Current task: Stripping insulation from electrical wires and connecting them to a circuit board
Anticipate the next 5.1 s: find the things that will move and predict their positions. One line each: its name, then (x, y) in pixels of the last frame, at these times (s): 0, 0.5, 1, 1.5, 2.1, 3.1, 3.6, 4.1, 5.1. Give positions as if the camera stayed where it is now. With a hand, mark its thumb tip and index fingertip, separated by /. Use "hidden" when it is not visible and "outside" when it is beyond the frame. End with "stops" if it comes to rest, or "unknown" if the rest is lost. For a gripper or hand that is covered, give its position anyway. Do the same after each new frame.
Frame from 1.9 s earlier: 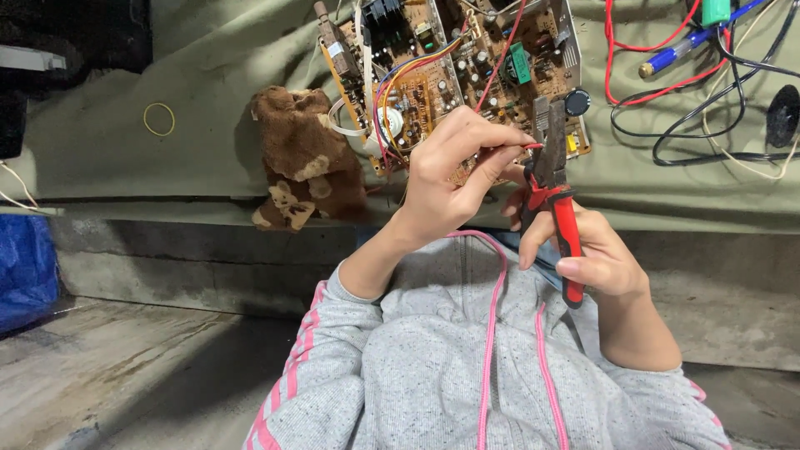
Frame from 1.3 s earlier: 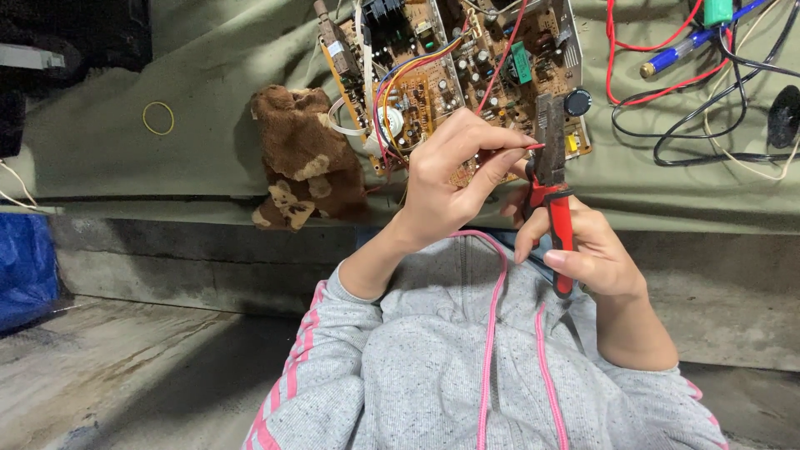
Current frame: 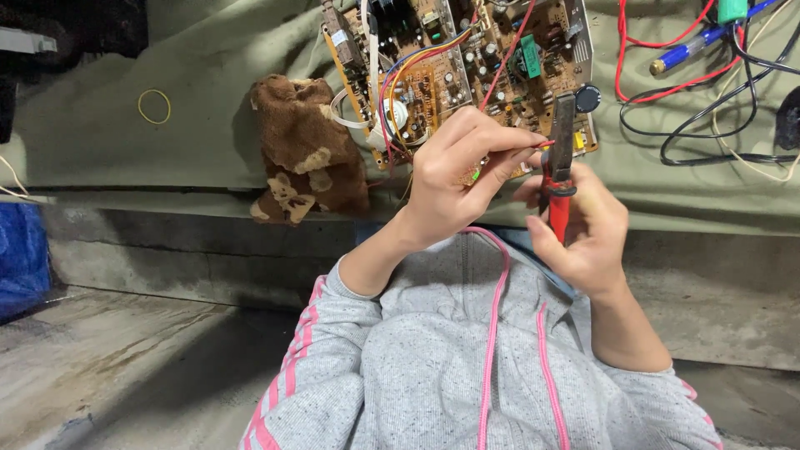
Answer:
red and black pliers: (559, 179) (602, 182) (656, 192) (658, 198) (678, 204) (590, 201) (530, 219) (530, 209) (537, 200)
small orange board with white socket: (406, 110) (406, 110) (406, 110) (406, 110) (406, 110) (406, 110) (406, 110) (362, 128) (411, 130)
long red wire: (502, 65) (536, 79) (566, 83) (560, 85) (602, 88) hidden hidden hidden hidden
short red wire: (388, 148) (388, 148) (388, 148) (388, 148) (388, 148) (388, 148) (400, 143) (352, 170) (458, 170)
left hand: (526, 151)/(538, 136) (583, 161)/(594, 153) (657, 156)/(668, 158) (631, 161)/(650, 150) (595, 168)/(603, 166) (370, 161)/(377, 162) (416, 153)/(414, 146) (357, 178)/(358, 184) (458, 167)/(453, 163)
right hand: (520, 215)/(531, 165) (577, 197)/(572, 179) (634, 199)/(610, 205) (637, 196)/(645, 184) (658, 216)/(637, 160) (589, 263)/(548, 194) (542, 278)/(492, 219) (525, 266)/(489, 207) (535, 269)/(500, 199)

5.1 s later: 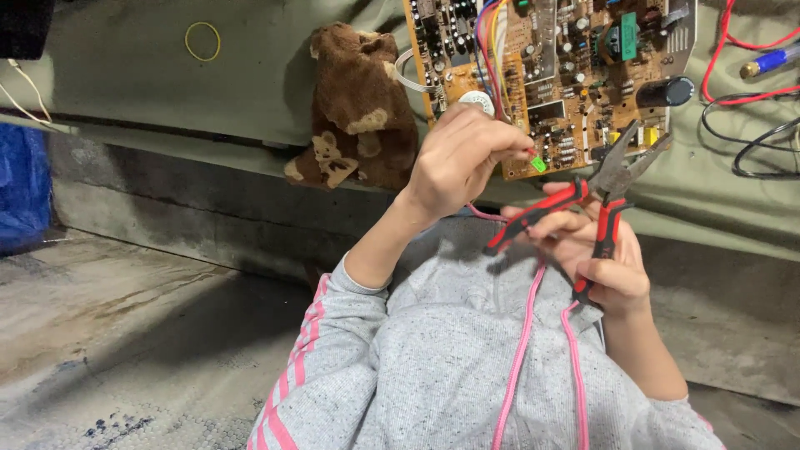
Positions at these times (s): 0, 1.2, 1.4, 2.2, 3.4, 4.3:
red and black pliers: (599, 196) (567, 183) (568, 180) (572, 180) (674, 159) (730, 93)
small orange board with white socket: (472, 103) (480, 96) (478, 97) (479, 97) (524, 103) (475, 88)
short red wire: (528, 151) (560, 147) (560, 145) (560, 145) hidden (472, 145)
left hand: (527, 148)/(525, 142) (554, 134)/(557, 131) (555, 132)/(561, 129) (553, 132)/(558, 129) (543, 179)/(559, 173) (471, 13)/outside
right hand: (583, 269)/(557, 190) (564, 228)/(552, 181) (566, 227)/(556, 171) (553, 200)/(565, 173) (642, 228)/(605, 128) (666, 170)/(695, 42)

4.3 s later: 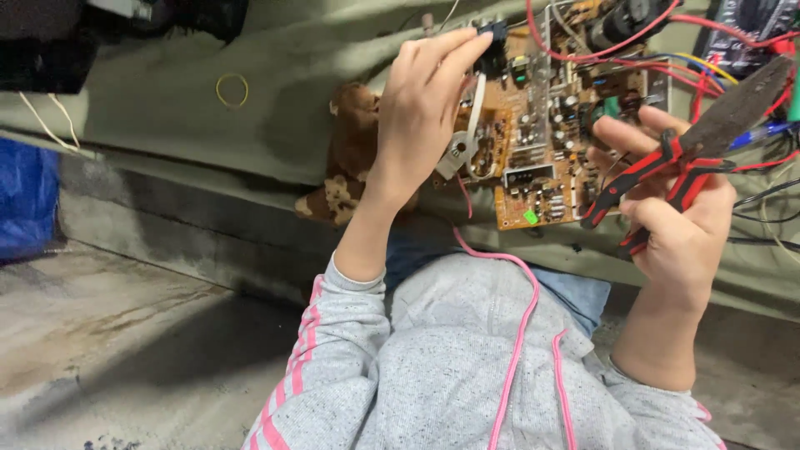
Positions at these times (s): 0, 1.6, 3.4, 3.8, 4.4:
red and black pliers: (685, 156) (706, 160) (734, 145) (722, 130) (722, 130)
large brown circuit board: (556, 106) (555, 114) (579, 117) stops
white ribbon cable with black end: (478, 110) (478, 110) (597, 162) (604, 188) (634, 192)
left hand: (471, 79)/(487, 36) (532, 76)/(546, 35) (523, 178)/(534, 157) (545, 190)/(555, 178) (557, 206)/(561, 196)
right hand: (636, 218)/(655, 114) (656, 176)/(671, 156) (723, 148)/(736, 120) (661, 220)/(656, 204) (605, 197)/(615, 184)

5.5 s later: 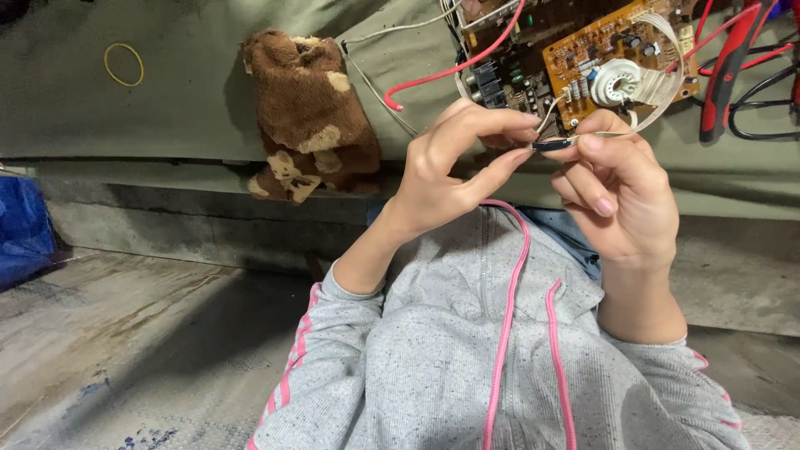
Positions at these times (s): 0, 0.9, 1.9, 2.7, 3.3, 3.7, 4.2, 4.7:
white ribbon cable with black end: (631, 130) (585, 46) (585, 61) (604, 104) (600, 104) (597, 67) (603, 90) (603, 85)
left hand: (523, 158)/(529, 120) (508, 133)/(522, 115) (502, 148)/(505, 136) (521, 150)/(522, 136) (513, 142)/(518, 127) (500, 131)/(504, 117) (516, 138)/(518, 124) (512, 136)/(517, 120)
right hand: (598, 143)/(590, 131) (536, 86)/(552, 77) (539, 117)/(544, 114) (547, 147)/(556, 136) (536, 139)/(560, 136) (533, 127)/(537, 123) (544, 134)/(557, 129) (543, 134)/(545, 122)

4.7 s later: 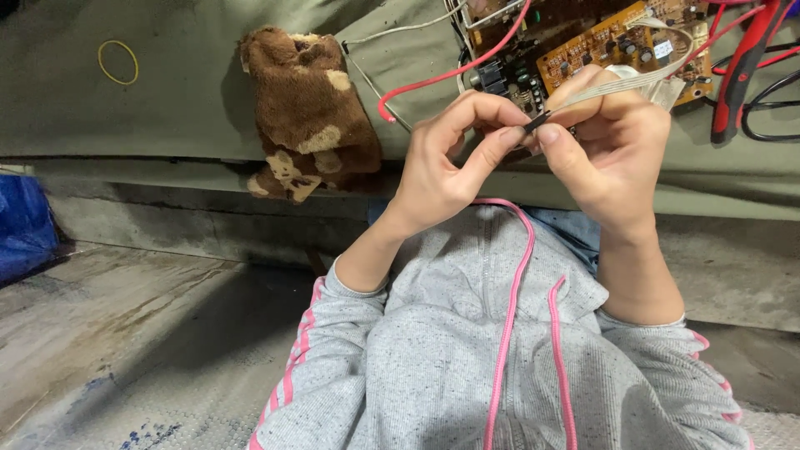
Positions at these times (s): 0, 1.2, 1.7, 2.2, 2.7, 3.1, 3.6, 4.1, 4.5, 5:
white ribbon cable with black end: (610, 87) (627, 116) (639, 140) (652, 145) (653, 144) (651, 143) (645, 157) (635, 134) (646, 134) (644, 136)
left hand: (515, 140)/(520, 124) (531, 147)/(539, 137) (544, 157)/(546, 144) (547, 152)/(571, 116) (544, 167)/(557, 113) (537, 162)/(506, 167) (527, 174)/(491, 195) (530, 195)/(520, 206) (519, 227)/(517, 229) (538, 171)/(535, 141)
right hand: (547, 137)/(549, 125) (570, 142)/(564, 119) (590, 168)/(583, 133) (581, 167)/(589, 159) (573, 161)/(578, 167) (567, 160)/(584, 151) (559, 158)/(581, 155) (562, 154)/(579, 138) (559, 156)/(583, 148) (557, 175)/(582, 145)

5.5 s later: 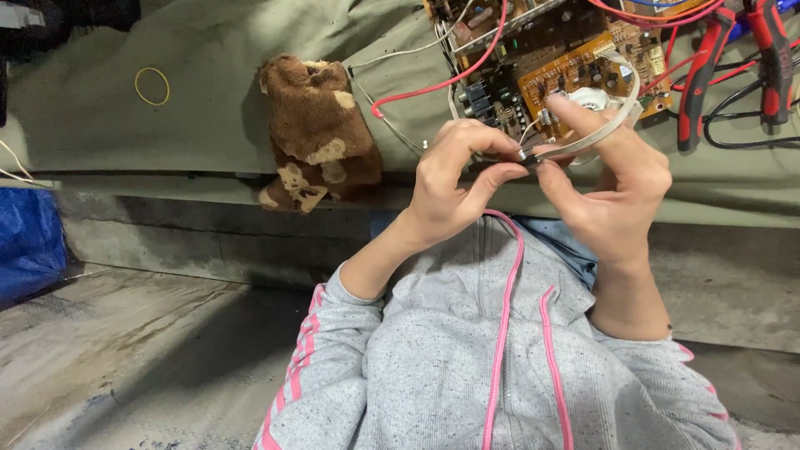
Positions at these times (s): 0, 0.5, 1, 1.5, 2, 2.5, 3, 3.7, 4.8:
left hand: (518, 170)/(509, 151) (513, 171)/(511, 131) (511, 171)/(495, 130) (511, 162)/(512, 121) (514, 175)/(523, 128) (510, 175)/(503, 144) (498, 174)/(494, 181) (521, 202)/(520, 200) (474, 182)/(496, 176)
right hand: (545, 168)/(556, 105) (533, 139)/(583, 90) (554, 158)/(573, 96) (527, 178)/(546, 162) (533, 182)/(550, 169) (529, 152)/(558, 150) (543, 150)/(579, 142) (534, 182)/(565, 119) (520, 151)/(534, 137)

